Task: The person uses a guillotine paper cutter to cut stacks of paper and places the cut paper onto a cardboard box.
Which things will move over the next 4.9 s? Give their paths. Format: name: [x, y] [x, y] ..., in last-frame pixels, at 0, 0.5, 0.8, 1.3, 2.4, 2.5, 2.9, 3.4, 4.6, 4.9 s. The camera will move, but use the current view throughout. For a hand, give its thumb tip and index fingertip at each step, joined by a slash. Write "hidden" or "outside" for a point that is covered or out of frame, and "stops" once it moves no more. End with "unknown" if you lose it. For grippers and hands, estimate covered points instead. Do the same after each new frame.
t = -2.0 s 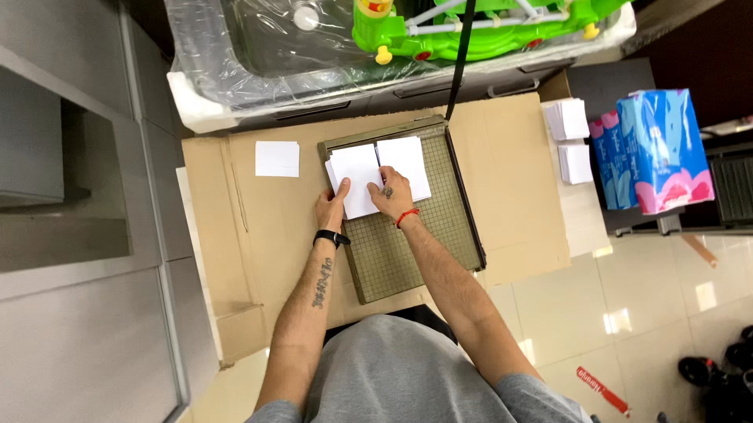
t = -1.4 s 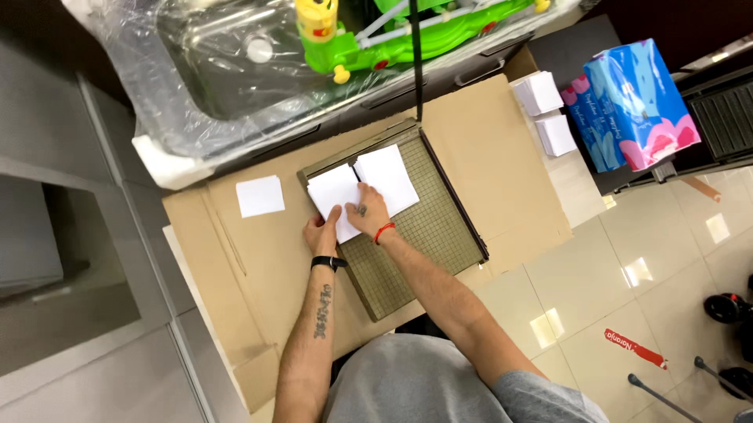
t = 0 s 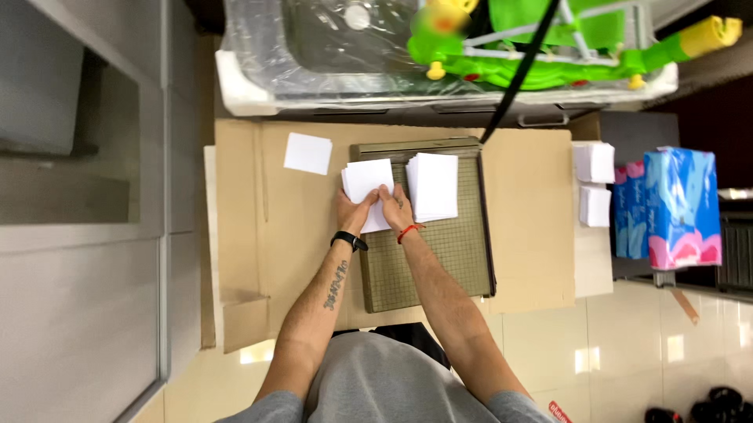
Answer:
stack of white paper: [368, 192] [322, 201] [302, 179] [287, 175] stops
stack of white paper: [433, 187] [433, 187] [433, 187] [433, 187] [409, 198] [391, 203] [353, 239] [402, 223] [398, 239] [397, 237]
left hand: [386, 189]/[352, 183] [332, 194]/[307, 198] [305, 172]/[283, 175] [294, 168]/[256, 149] [391, 201]/[358, 200] [389, 202]/[357, 199] [358, 231]/[345, 223] [360, 224]/[359, 210] [388, 258]/[378, 224] [390, 250]/[384, 216]
right hand: [379, 184]/[395, 186] [320, 192]/[336, 184] [296, 176]/[307, 173] [328, 184]/[331, 178] [412, 197]/[424, 184] [395, 202]/[407, 189] [351, 235]/[373, 212] [402, 240]/[422, 216] [417, 258]/[432, 230] [406, 255]/[419, 226]

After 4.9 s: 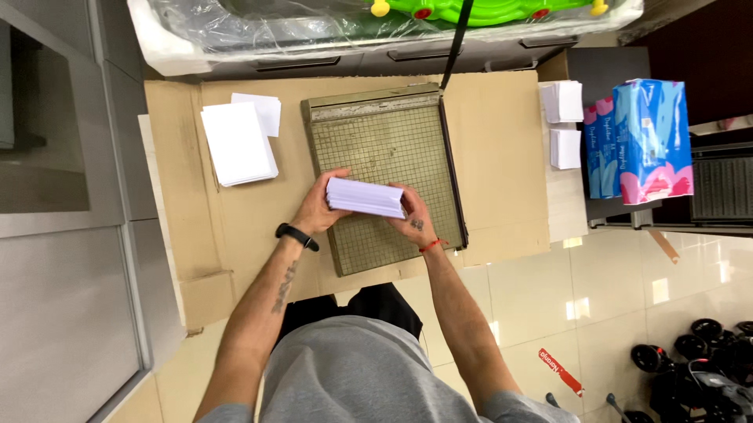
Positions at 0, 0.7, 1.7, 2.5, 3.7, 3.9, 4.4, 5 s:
stack of white paper: [365, 197] [366, 194] [276, 221] [263, 215] stops
guillotine paper cutter: [385, 177] [385, 177] [385, 177] [385, 177] [396, 188] [391, 189] [386, 175] [386, 175]
left hand: [360, 211]/[350, 176] [349, 206]/[346, 169] [262, 235]/[235, 211] [240, 222]/[206, 203] [361, 270]/[329, 249] [359, 272]/[328, 248] [312, 265]/[313, 263] [340, 299]/[336, 297]
right hand: [378, 215]/[388, 183] [372, 206]/[387, 173] [291, 232]/[308, 204] [287, 213]/[306, 191] [457, 233]/[456, 225] [454, 230]/[453, 225] [436, 230]/[438, 229] [288, 259]/[296, 254]

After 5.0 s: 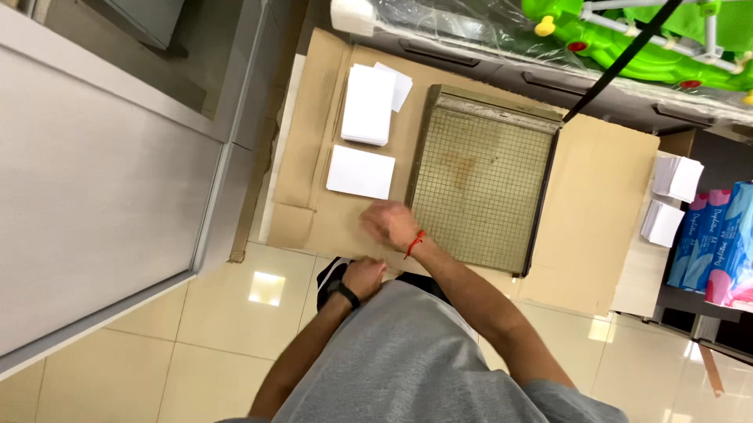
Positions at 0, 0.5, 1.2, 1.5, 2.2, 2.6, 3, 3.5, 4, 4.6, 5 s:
thin bunch of white sheets: hidden hidden hidden hidden [370, 163] [385, 196] [465, 228] [476, 226] [486, 224] [516, 216] [535, 179]
left hand: [389, 276]/[385, 273] [375, 238]/[376, 234] [341, 222]/[331, 196] [342, 224]/[333, 201] [339, 218]/[333, 199] [371, 196]/[369, 183] [441, 213]/[445, 215] [454, 218]/[459, 216] [469, 214]/[456, 225] [508, 211]/[495, 211] [516, 185]/[529, 170]
right hand: [363, 218]/[371, 218] [343, 254]/[330, 230] [365, 196]/[366, 174] [373, 187]/[367, 172] [367, 186]/[365, 173] [412, 200]/[409, 198] [489, 237]/[493, 233] [496, 235]/[500, 227] [509, 228]/[511, 224] [520, 221]/[520, 221] [541, 183]/[541, 185]

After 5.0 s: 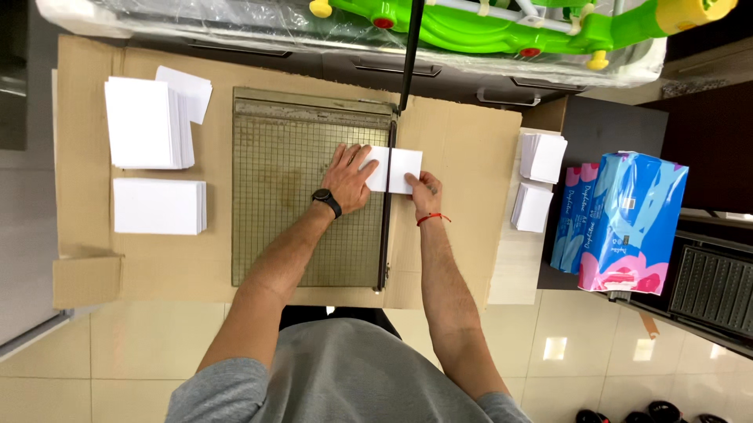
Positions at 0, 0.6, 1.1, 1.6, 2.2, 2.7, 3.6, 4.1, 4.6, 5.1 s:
black cutter blade arm: [411, 53] [411, 53] [411, 53] [411, 53] [411, 53] [411, 53] outside [396, 202] [396, 191] [391, 194]
thin bunch of white sheets: [392, 170] [392, 149] [397, 149] [400, 151] [400, 148] [401, 137] [388, 128] [403, 134] [404, 139] [404, 141]
left hand: [365, 182]/[378, 163] [370, 170]/[380, 141] [374, 173]/[385, 141] [371, 174]/[388, 140] [384, 164]/[388, 141] [381, 149]/[384, 124] [372, 141]/[382, 118] [382, 147]/[386, 122] [384, 152]/[388, 126] [380, 153]/[384, 129]
right hand: [403, 173]/[407, 174] [404, 161]/[412, 164] [402, 167]/[414, 166] [405, 169]/[417, 168] [413, 169]/[421, 169] [456, 80]/[458, 68] outside [383, 301]/[397, 286] [378, 302]/[395, 279] [377, 295]/[393, 273]

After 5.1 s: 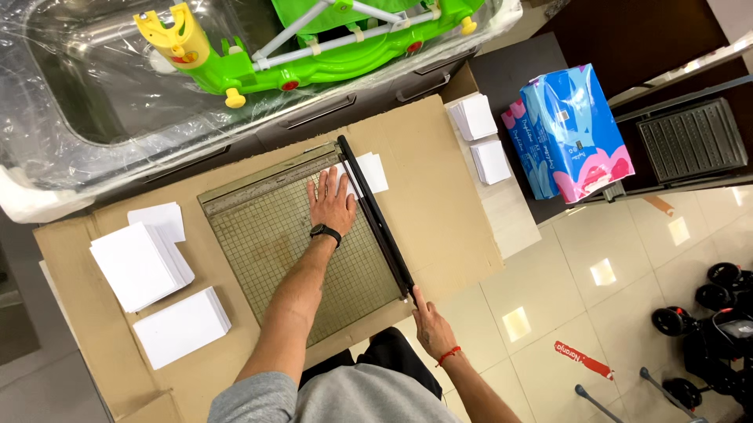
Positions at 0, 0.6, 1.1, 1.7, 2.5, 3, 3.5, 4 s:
black cutter blade arm: [379, 221] [380, 155] outside [310, 122] stops
left hand: [352, 194]/[345, 174] [349, 186]/[342, 165] [338, 179]/[336, 156] [340, 196]/[335, 175] [348, 204]/[340, 177] [348, 200]/[336, 174] [358, 309]/[354, 321] [298, 349]/[293, 368]
right hand: [414, 310]/[416, 284] [403, 176]/[438, 172] outside [366, 173]/[372, 164] [394, 194]/[398, 192] [435, 302]/[436, 300] [411, 290]/[410, 290] [282, 317]/[310, 313]

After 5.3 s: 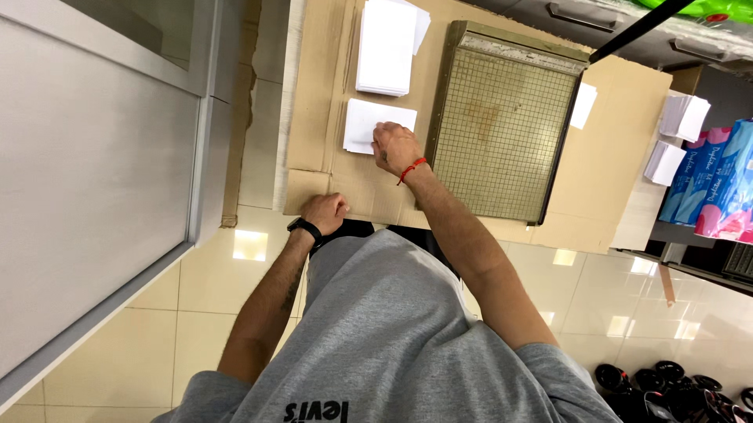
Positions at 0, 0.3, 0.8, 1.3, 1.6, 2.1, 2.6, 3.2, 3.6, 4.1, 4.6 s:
thin bunch of white sheets: hidden hidden hidden hidden hidden [372, 134] [370, 131] [370, 131] [367, 132] [364, 134] [434, 137]
left hand: [346, 208]/[345, 209] [346, 207]/[345, 208] [348, 208]/[345, 208] [347, 209]/[345, 208] [346, 209]/[344, 207] [362, 142]/[361, 144] [360, 140]/[359, 143] [360, 139]/[360, 143] [360, 142]/[356, 144] [353, 144]/[340, 146] [426, 167]/[423, 138]
right hand: [374, 145]/[379, 143] [367, 156]/[376, 140] [373, 152]/[372, 131] [369, 158]/[371, 131] [370, 155]/[371, 126] [371, 149]/[373, 120] [373, 147]/[375, 117] [373, 148]/[375, 120] [370, 146]/[373, 123] [369, 145]/[371, 133] [425, 152]/[426, 146]

